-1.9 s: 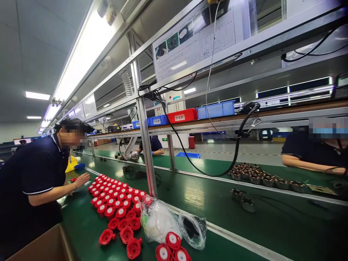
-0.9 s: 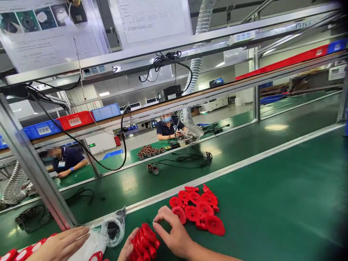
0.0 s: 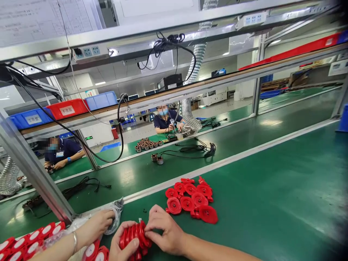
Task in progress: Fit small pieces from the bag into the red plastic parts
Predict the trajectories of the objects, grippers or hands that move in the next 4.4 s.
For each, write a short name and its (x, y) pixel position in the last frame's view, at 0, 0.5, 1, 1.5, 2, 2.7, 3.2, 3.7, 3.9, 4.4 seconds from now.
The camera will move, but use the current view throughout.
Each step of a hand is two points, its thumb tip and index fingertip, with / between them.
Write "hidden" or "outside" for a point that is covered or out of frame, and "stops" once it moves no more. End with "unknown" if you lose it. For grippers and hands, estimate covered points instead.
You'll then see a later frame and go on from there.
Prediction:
stack of red plastic parts: (135, 240) (133, 239) (133, 242) (143, 253) outside outside stops
left hand: (114, 224)/(112, 223) (108, 228)/(108, 230) (74, 212)/(83, 210) (67, 246)/(70, 244) (153, 249)/(156, 253) (137, 222)/(138, 229) (140, 223)/(141, 229) (142, 221)/(142, 234) stops

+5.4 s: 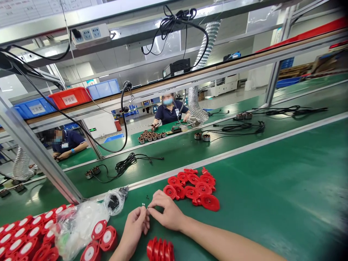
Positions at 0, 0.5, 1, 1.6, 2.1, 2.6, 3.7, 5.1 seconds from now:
stack of red plastic parts: (160, 250) (147, 217) (143, 216) (142, 213) (142, 215) (142, 219) (157, 244) (157, 244)
left hand: (147, 208)/(149, 219) (156, 232)/(151, 208) (151, 221)/(147, 206) (147, 216)/(145, 203) (148, 218)/(147, 205) (150, 225)/(149, 210) (141, 202)/(143, 205) (148, 209)/(147, 217)
right hand: (150, 208)/(149, 212) (154, 201)/(153, 205) (151, 212)/(148, 215) (151, 213)/(146, 214) (149, 218)/(148, 212) (153, 206)/(152, 203) (151, 208)/(149, 200) (151, 208)/(150, 210)

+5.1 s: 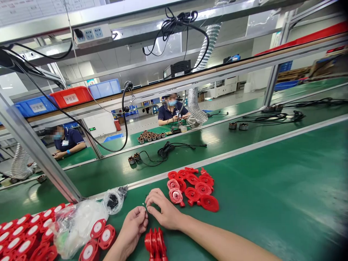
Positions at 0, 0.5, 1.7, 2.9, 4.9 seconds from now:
stack of red plastic parts: (156, 242) (156, 242) (156, 240) (145, 214) (149, 238)
left hand: (147, 209)/(146, 216) (148, 209)/(147, 218) outside/(161, 227) (151, 220)/(146, 204) (139, 215)/(139, 211)
right hand: (150, 208)/(149, 210) (148, 209)/(147, 212) (153, 199)/(154, 203) (150, 209)/(147, 214) unknown

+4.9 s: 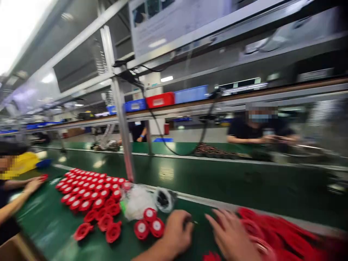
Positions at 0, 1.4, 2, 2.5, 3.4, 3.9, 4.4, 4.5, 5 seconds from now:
left hand: (194, 226)/(193, 222) (207, 220)/(199, 228) (210, 224)/(203, 232) (208, 222)/(200, 231) (207, 223)/(198, 230) (204, 220)/(197, 229) stops

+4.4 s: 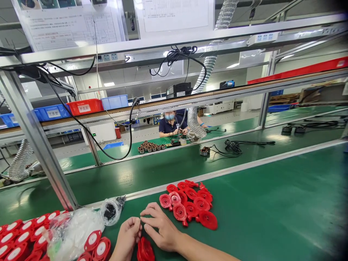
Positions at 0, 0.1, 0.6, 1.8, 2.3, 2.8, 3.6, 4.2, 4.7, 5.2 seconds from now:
stack of red plastic parts: (145, 250) (145, 250) (145, 250) hidden hidden (143, 235) (141, 229) (139, 228) (143, 232) (147, 238)
left hand: (140, 217)/(140, 228) (140, 217)/(140, 228) (140, 217)/(139, 227) (143, 221)/(142, 228) (154, 254)/(154, 236) (151, 250)/(144, 210) (153, 243)/(146, 221) (148, 236)/(144, 220) (145, 243)/(148, 228) (158, 252)/(153, 230)
right hand: (147, 227)/(140, 227) (146, 229)/(141, 229) (146, 228)/(138, 224) (148, 224)/(148, 226) (152, 215)/(154, 220) (148, 227)/(147, 231) (147, 227)/(146, 231) (148, 233)/(147, 239) (142, 243)/(142, 223) (154, 222)/(155, 213)

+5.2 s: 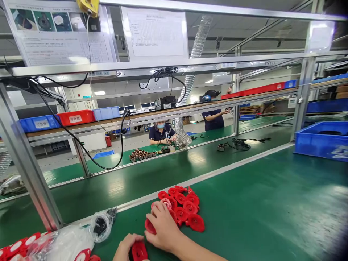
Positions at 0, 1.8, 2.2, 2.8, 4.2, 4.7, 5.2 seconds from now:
red plastic part: (151, 225) (159, 216) stops
right hand: (146, 233)/(148, 224) (139, 228)/(135, 221) (138, 229)/(135, 224) (138, 229)/(136, 228) (133, 230)/(135, 226) (133, 228)/(136, 227) (137, 225)/(136, 228)

